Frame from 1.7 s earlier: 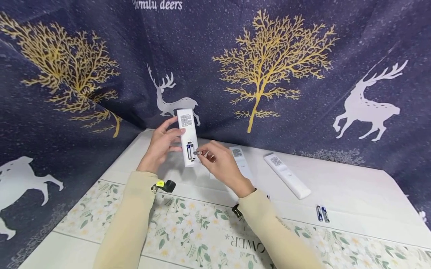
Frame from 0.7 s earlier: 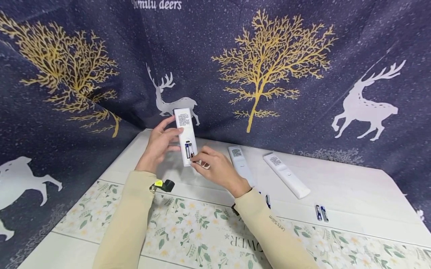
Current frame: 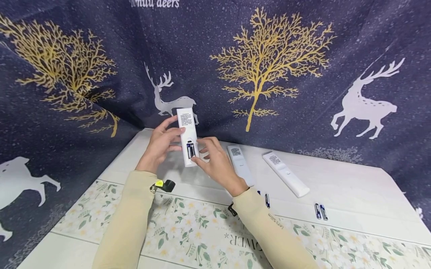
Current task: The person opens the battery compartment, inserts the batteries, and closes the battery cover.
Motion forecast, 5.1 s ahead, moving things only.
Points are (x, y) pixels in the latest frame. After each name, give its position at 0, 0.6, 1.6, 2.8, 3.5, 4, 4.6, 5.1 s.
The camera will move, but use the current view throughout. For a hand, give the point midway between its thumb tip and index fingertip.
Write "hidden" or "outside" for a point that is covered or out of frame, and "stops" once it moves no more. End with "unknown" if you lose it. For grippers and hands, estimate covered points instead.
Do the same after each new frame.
right hand: (193, 150) (195, 147) (195, 146) (197, 143) (206, 160) (210, 167) (209, 171) (207, 166)

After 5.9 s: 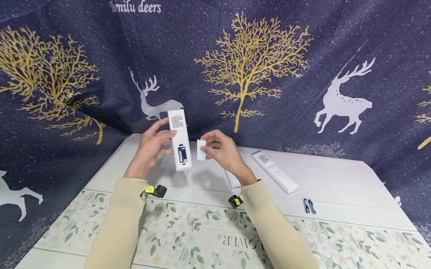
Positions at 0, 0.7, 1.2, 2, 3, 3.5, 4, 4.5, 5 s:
white remote control: (180, 140) (183, 140) (185, 142) (185, 142) (188, 142) stops
white battery cover: (201, 149) (188, 155) (187, 156) (187, 156) (190, 157) stops
left hand: (171, 125) (175, 125) (177, 126) stops
right hand: (201, 145) (188, 150) (186, 152) (186, 151) (192, 138) stops

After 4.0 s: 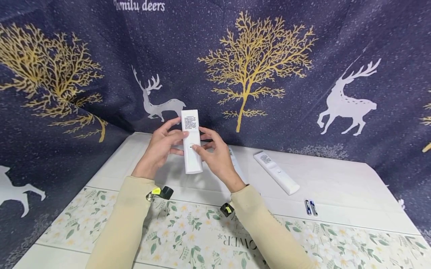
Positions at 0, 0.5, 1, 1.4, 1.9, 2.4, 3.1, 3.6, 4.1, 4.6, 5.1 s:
white remote control: (192, 141) (194, 141) (194, 144) (193, 147) (193, 153) (193, 161) (193, 165) stops
white battery cover: (193, 156) (192, 156) (192, 158) (190, 161) (188, 165) (189, 171) (191, 175) stops
left hand: (182, 125) (181, 125) (181, 125) (181, 129) (179, 136) (182, 144) (183, 151) (183, 152) (182, 152) (181, 146) (187, 144)
right hand: (195, 137) (194, 138) (194, 140) (193, 144) (190, 149) (191, 156) (192, 161) (192, 163) (192, 163) (193, 162) (199, 159)

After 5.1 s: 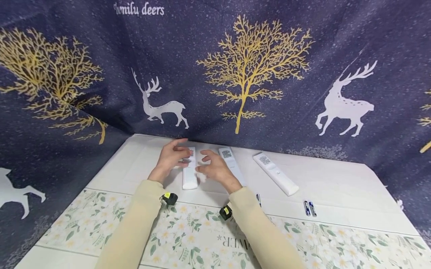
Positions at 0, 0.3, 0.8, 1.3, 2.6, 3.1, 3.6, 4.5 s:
white remote control: (232, 165) (232, 165) (232, 165) (232, 166) (231, 168) (229, 166) (227, 162) (227, 156)
white battery cover: (236, 173) (235, 174) (235, 175) (234, 176) (232, 177) (230, 176) (228, 173) (227, 169)
left hand: (187, 146) (193, 144) (205, 144) (213, 145) (224, 156) (223, 153) (219, 145) (218, 138)
right hand: (198, 160) (206, 161) (219, 157) (230, 156) (235, 163) (232, 162) (229, 160) (228, 164)

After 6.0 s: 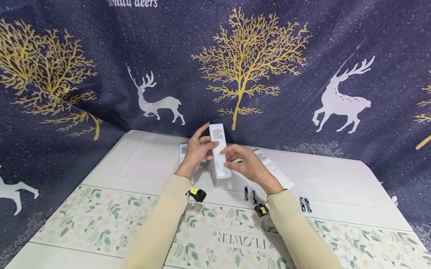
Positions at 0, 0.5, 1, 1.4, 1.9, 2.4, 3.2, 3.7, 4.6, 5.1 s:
white remote control: (220, 151) (220, 150) (220, 151) (219, 149) (218, 149) (219, 150) (219, 151) (223, 153) (222, 166) (221, 165)
white battery cover: (224, 162) (223, 162) (232, 156) (237, 158) (238, 167) (239, 171) stops
left hand: (213, 132) (212, 132) (213, 131) (211, 131) (211, 131) (211, 131) (212, 132) (215, 135) (215, 148) (214, 145)
right hand: (223, 159) (224, 158) (233, 152) (238, 153) (239, 162) (240, 167) (241, 168) (241, 164) (248, 181) (245, 189)

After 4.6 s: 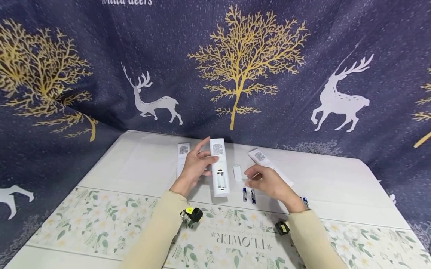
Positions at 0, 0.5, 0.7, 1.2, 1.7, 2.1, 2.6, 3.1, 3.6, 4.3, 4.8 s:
blue and silver battery: (244, 194) (244, 194) (244, 194) (244, 194) (242, 194) (242, 185) (243, 172) (236, 173) (232, 176) (227, 180) (226, 180)
right hand: (246, 181) (244, 189) (243, 192) (244, 195) (240, 193) (241, 184) (244, 170) (236, 171) (231, 173) (227, 176) (225, 177)

